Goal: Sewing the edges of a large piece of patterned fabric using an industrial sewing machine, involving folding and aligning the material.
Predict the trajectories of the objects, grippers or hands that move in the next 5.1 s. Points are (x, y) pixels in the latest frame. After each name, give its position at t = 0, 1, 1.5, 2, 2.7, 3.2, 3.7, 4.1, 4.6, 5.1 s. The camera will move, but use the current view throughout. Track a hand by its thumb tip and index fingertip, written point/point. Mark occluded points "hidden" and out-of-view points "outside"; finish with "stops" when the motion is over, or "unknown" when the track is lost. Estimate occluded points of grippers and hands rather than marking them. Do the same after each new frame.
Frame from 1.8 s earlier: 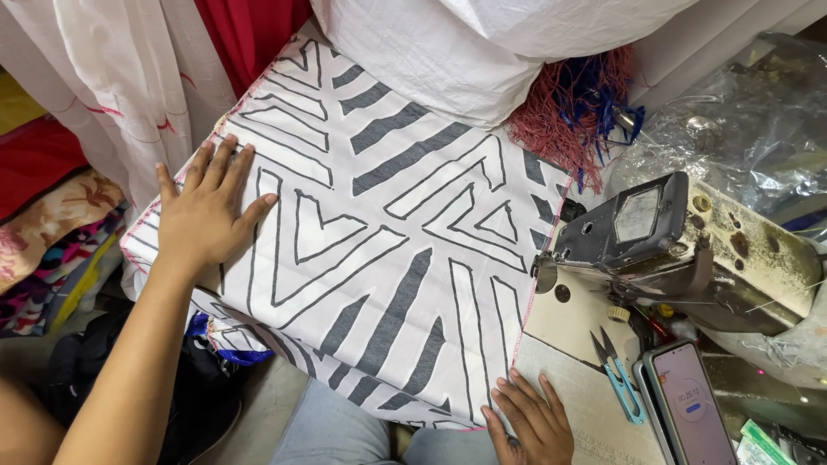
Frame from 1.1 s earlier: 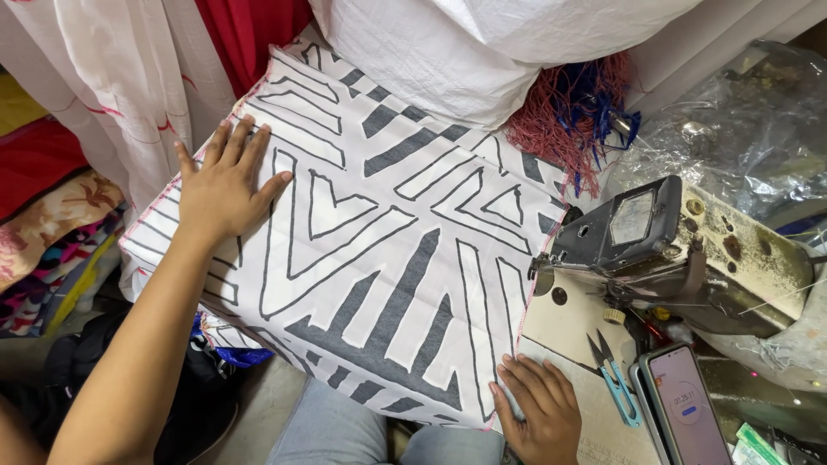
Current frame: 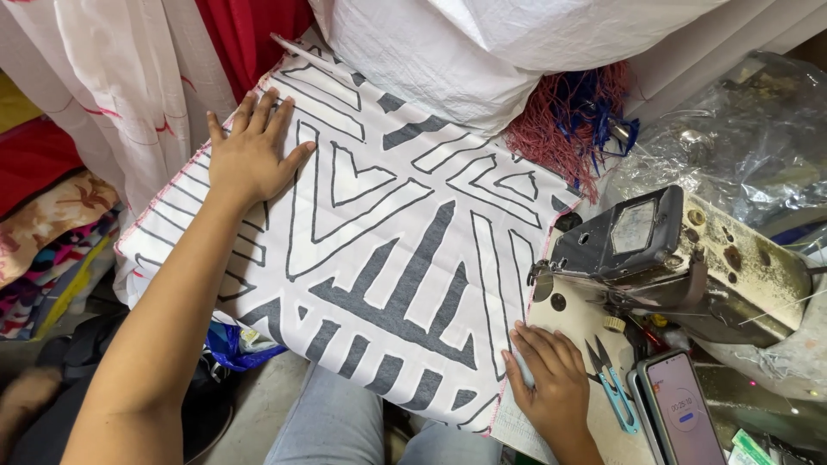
white and gray geometric patterned fabric: (375, 236) (374, 237) (385, 249) (400, 247) (395, 234) (376, 238) (369, 234) (365, 238) (363, 237) (356, 238)
left hand: (312, 141)/(289, 98) (327, 115)/(303, 83) (255, 220)/(221, 174) (259, 228)/(226, 178) (265, 217)/(224, 166) (268, 216)/(232, 163) (271, 204)/(236, 152) (280, 190)/(244, 139) (288, 179)/(252, 129) (299, 162)/(263, 113)
right hand: (506, 353)/(511, 335) (518, 331)/(523, 308) (482, 335)/(494, 301) (309, 345)/(317, 282) (484, 404)/(491, 385) (491, 425)/(494, 406) (493, 413)/(494, 395) (496, 402)/(497, 387) (501, 385)/(501, 372) (505, 365)/(506, 352)

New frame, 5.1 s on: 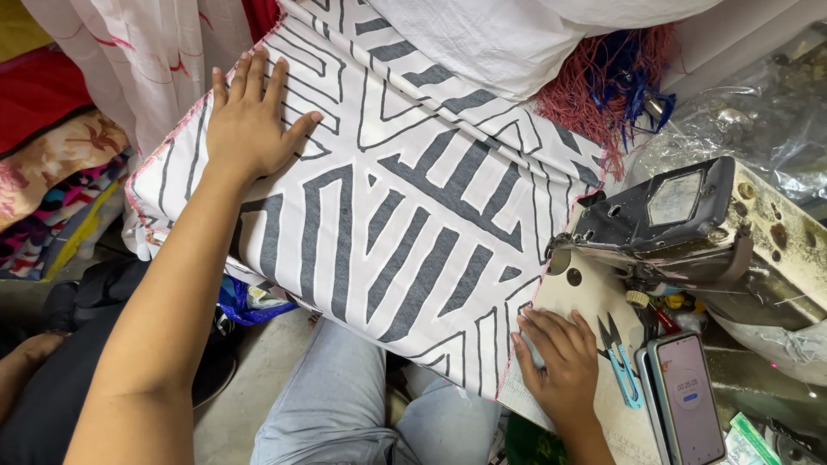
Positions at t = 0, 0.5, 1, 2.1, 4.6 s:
white and gray geometric patterned fabric: (375, 196) (372, 192) (374, 190) (399, 210) (393, 248)
left hand: (319, 111)/(282, 56) (329, 96)/(292, 44) (338, 83)/(298, 47) (273, 174)/(248, 127) (247, 215)/(223, 174)
right hand: (517, 335)/(519, 323) (524, 316)/(525, 306) (531, 302)/(532, 288) (425, 305)/(435, 268) (452, 445)/(464, 451)

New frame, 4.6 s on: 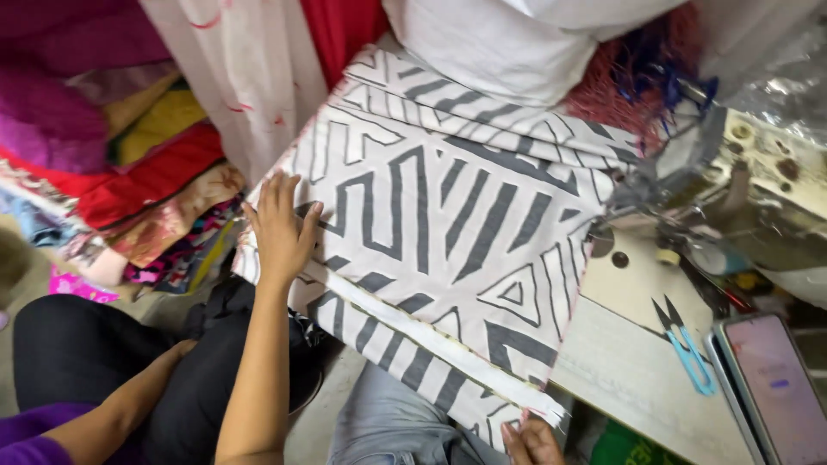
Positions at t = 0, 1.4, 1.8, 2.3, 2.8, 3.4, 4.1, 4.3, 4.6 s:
white and gray geometric patterned fabric: (433, 232) (448, 214) (446, 212) (440, 205) (439, 197) (436, 197) (431, 197) stops
left hand: (317, 205)/(301, 179) (345, 186)/(315, 154) (343, 185)/(313, 153) (350, 182)/(327, 143) (354, 183)/(336, 143) (360, 171)/(341, 133) (372, 151)/(352, 115) (374, 146)/(354, 112) (376, 142)/(356, 107)
right hand: (506, 428)/(518, 434) (525, 390)/(526, 394) (542, 399)/(554, 391) (567, 398)/(552, 369) (558, 381)/(545, 360) (545, 352)/(543, 349) (552, 331)/(549, 329) (554, 325)/(551, 324) (557, 318)/(555, 315)

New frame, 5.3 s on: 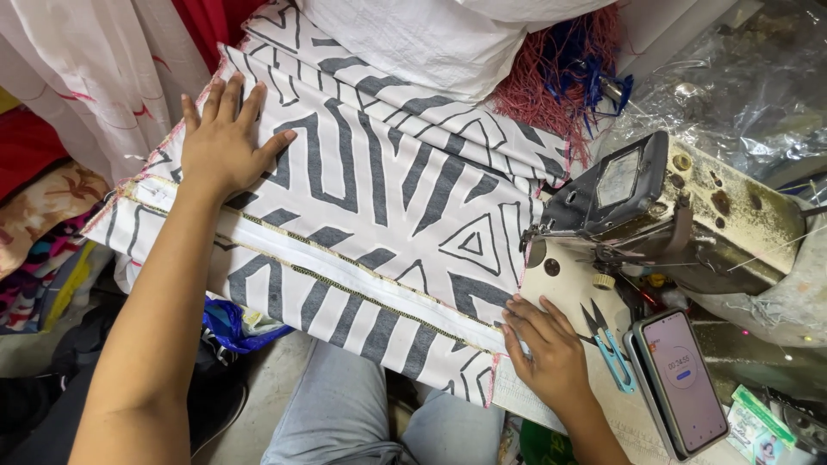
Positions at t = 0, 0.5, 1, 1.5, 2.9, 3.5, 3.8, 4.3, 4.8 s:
white and gray geometric patterned fabric: (355, 209) (351, 200) (353, 192) (357, 192) (363, 184) (358, 181) (362, 174) (368, 166) (373, 162)
left hand: (292, 130)/(260, 84) (299, 115)/(267, 69) (304, 100)/(273, 55) (262, 178)/(236, 136) (281, 180)/(246, 131) (285, 169)/(249, 119) (291, 160)/(256, 111) (300, 150)/(263, 103) (309, 139)/(271, 96)
right hand: (505, 327)/(503, 317) (511, 316)/(506, 302) (515, 296)/(509, 286) (510, 291)/(512, 282) (489, 332)/(504, 300) (493, 326)/(506, 294) (503, 321)/(518, 286) (508, 306)/(529, 272) (511, 295)/(533, 267)

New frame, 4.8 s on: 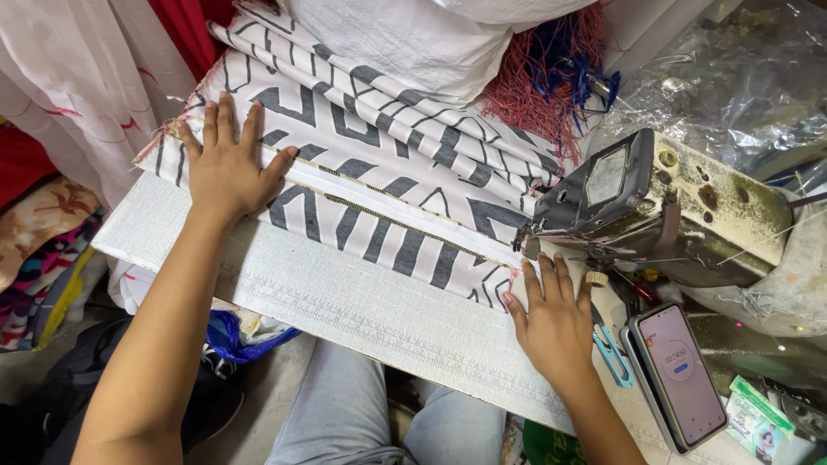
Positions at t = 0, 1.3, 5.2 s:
white and gray geometric patterned fabric: (362, 168) (374, 169) (396, 137)
left hand: (296, 148)/(257, 106) (317, 153)/(312, 130) (505, 258)/(522, 206)
right hand: (505, 296)/(526, 267) (530, 298)/(551, 256) unknown

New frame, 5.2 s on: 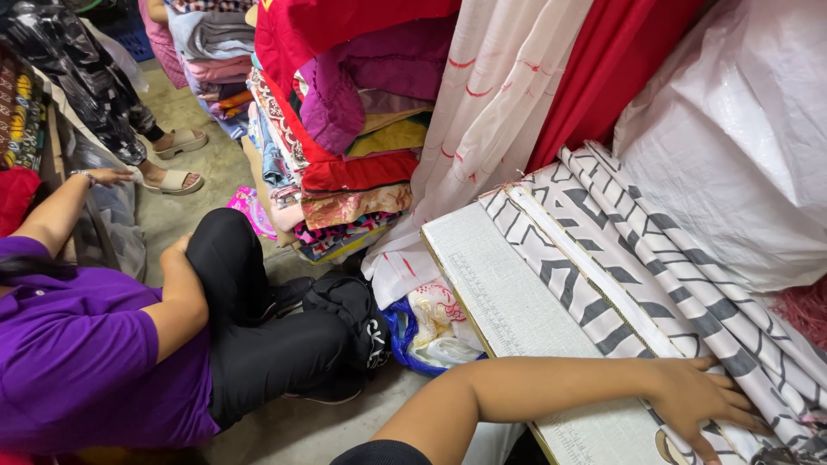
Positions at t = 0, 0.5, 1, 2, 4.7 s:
white and gray geometric patterned fabric: (653, 284) (636, 283) (645, 285) (654, 280) (634, 264)
left hand: outside/(771, 431) outside/(761, 429) outside/(769, 444) outside/(785, 444) (766, 409)/(779, 406)

